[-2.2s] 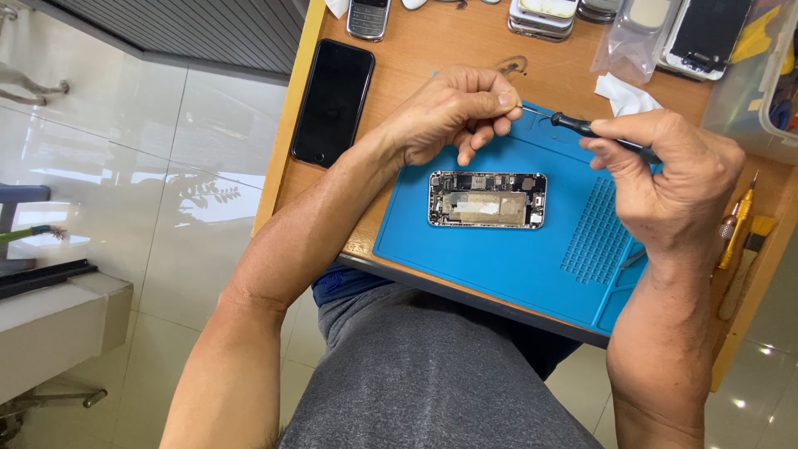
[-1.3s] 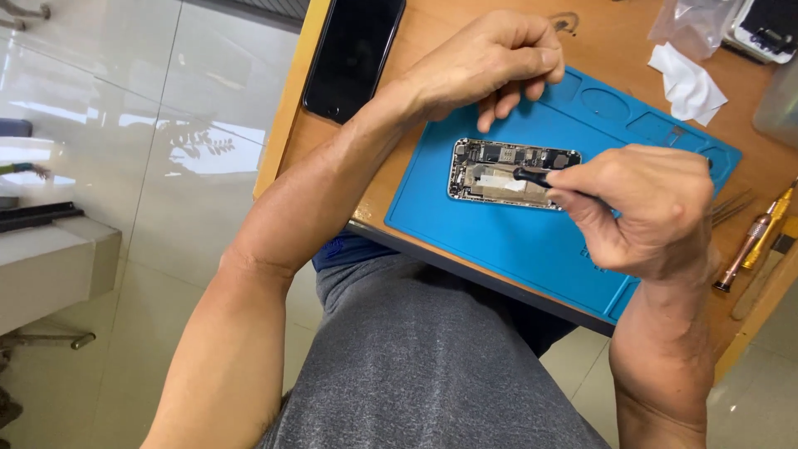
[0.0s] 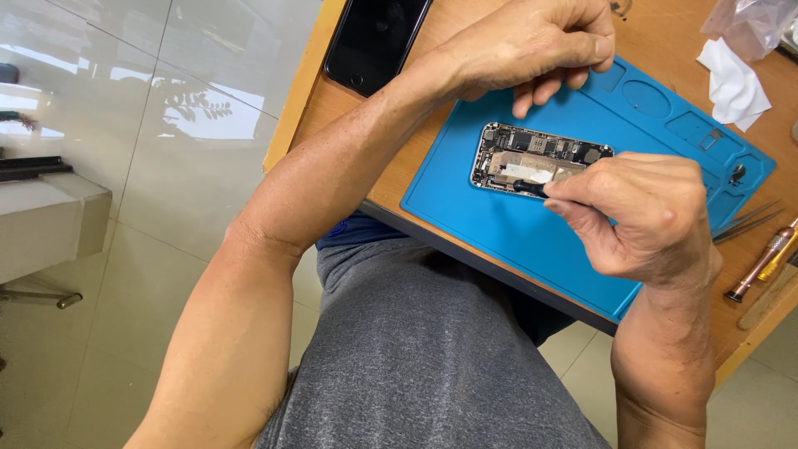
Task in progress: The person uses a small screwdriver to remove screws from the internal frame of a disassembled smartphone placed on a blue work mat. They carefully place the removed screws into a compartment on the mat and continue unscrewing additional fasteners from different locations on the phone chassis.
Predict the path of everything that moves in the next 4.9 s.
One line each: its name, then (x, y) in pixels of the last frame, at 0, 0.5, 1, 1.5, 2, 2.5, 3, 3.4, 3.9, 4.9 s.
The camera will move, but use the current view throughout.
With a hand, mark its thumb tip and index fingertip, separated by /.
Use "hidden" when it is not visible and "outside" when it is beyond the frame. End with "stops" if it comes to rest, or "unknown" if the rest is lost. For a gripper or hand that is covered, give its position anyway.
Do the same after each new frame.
small black screwdriver: (537, 190) (532, 191) (522, 192) (521, 186) (539, 198) (541, 188) (556, 190) (555, 199) (561, 201) (563, 193)
right hand: (548, 200)/(554, 194) (544, 203)/(547, 200) (520, 184)/(573, 223) (505, 191)/(523, 182) (511, 184)/(567, 213) (520, 174)/(551, 189) (519, 176)/(568, 191) (529, 164)/(584, 225) (539, 164)/(582, 222) (556, 183)/(571, 183)

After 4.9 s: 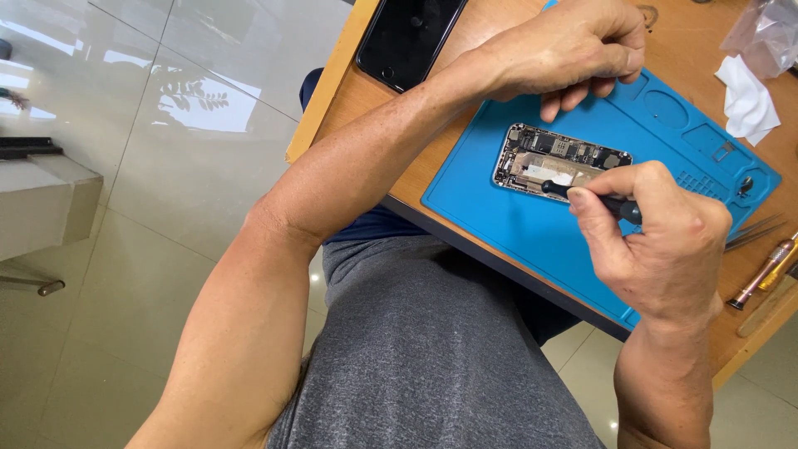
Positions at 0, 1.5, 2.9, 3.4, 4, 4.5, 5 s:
small black screwdriver: (586, 198) (579, 201) (583, 204) (601, 195) (591, 185) (593, 165) (579, 160)
opened smartphone chassis: (562, 167) (562, 167) (562, 167) (587, 162) (586, 161) (582, 160) (579, 159)
left hand: (632, 64)/(625, 82) (631, 66)/(624, 84) (509, 184)/(520, 132) (522, 174)/(549, 115) stops
right hand: (580, 188)/(594, 188) (573, 191)/(588, 192) (587, 192)/(598, 202) (603, 183)/(614, 191) (576, 185)/(596, 182) (560, 160)/(595, 166) (558, 163)/(596, 155)

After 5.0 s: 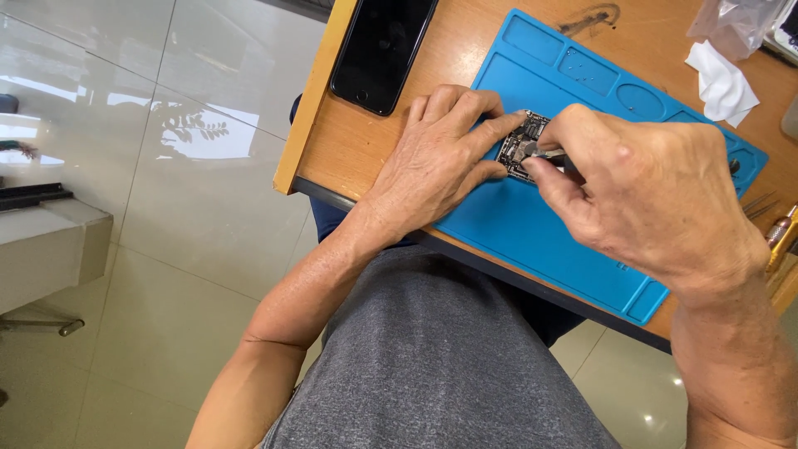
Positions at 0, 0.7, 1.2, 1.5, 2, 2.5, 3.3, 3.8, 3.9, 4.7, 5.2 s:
small black screwdriver: (555, 157) (575, 168) (578, 182) (589, 173) (603, 179) (744, 138) outside (778, 195) (741, 198) (698, 236) (663, 267)
opened smartphone chassis: (557, 155) (560, 156) (561, 156) (562, 157) (562, 157) (567, 159) (566, 161) (566, 161) (568, 160) (562, 150) (573, 150)
left hand: (508, 177)/(521, 116) (509, 174)/(521, 118) (506, 176)/(520, 115) (507, 175)/(520, 117) (507, 175)/(519, 115) (510, 156)/(521, 107) (605, 68)/(589, 69) (548, 131)/(541, 77) (537, 181)/(535, 84) (523, 162)/(546, 89) (528, 148)/(526, 123)
right hand: (535, 161)/(570, 150) (543, 174)/(560, 135) (547, 176)/(570, 151) (544, 142)/(615, 183) (561, 154)/(611, 158) (671, 93)/(688, 104) (672, 101)/(690, 106) (661, 168)/(678, 160) (645, 176)/(662, 173) (580, 107)/(575, 108) (598, 104)/(592, 101)

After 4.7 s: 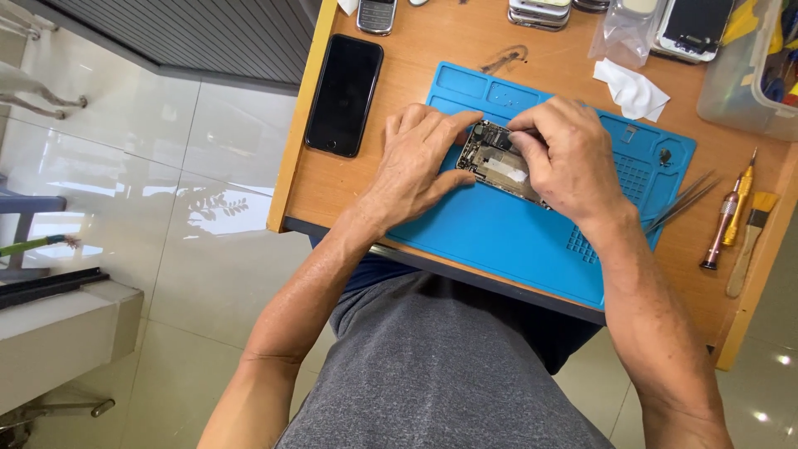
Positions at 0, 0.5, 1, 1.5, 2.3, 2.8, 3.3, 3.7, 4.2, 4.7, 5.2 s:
small black screwdriver: (542, 190) (505, 210) (505, 210) (462, 191) (571, 174) (615, 182) stops
opened smartphone chassis: (509, 166) (516, 164) (516, 154) (520, 154) (502, 184) (500, 185) (503, 182) (502, 184) stops
left hand: (477, 181)/(480, 119) (476, 168)/(470, 148) (473, 158)/(478, 126) (470, 148)/(478, 119) (475, 137)/(485, 119) (473, 139)/(483, 115) (486, 141)/(492, 136) (488, 142)/(491, 142) (488, 143)/(492, 146) stops
right hand: (515, 129)/(510, 130) (527, 124)/(521, 123) (521, 168)/(524, 156) (471, 219)/(473, 200) (585, 182)/(603, 167) (515, 143)/(505, 113) (517, 142)/(512, 118) (501, 140)/(493, 120) (500, 143)/(493, 125) (498, 142)/(494, 129) (496, 145)/(493, 132)

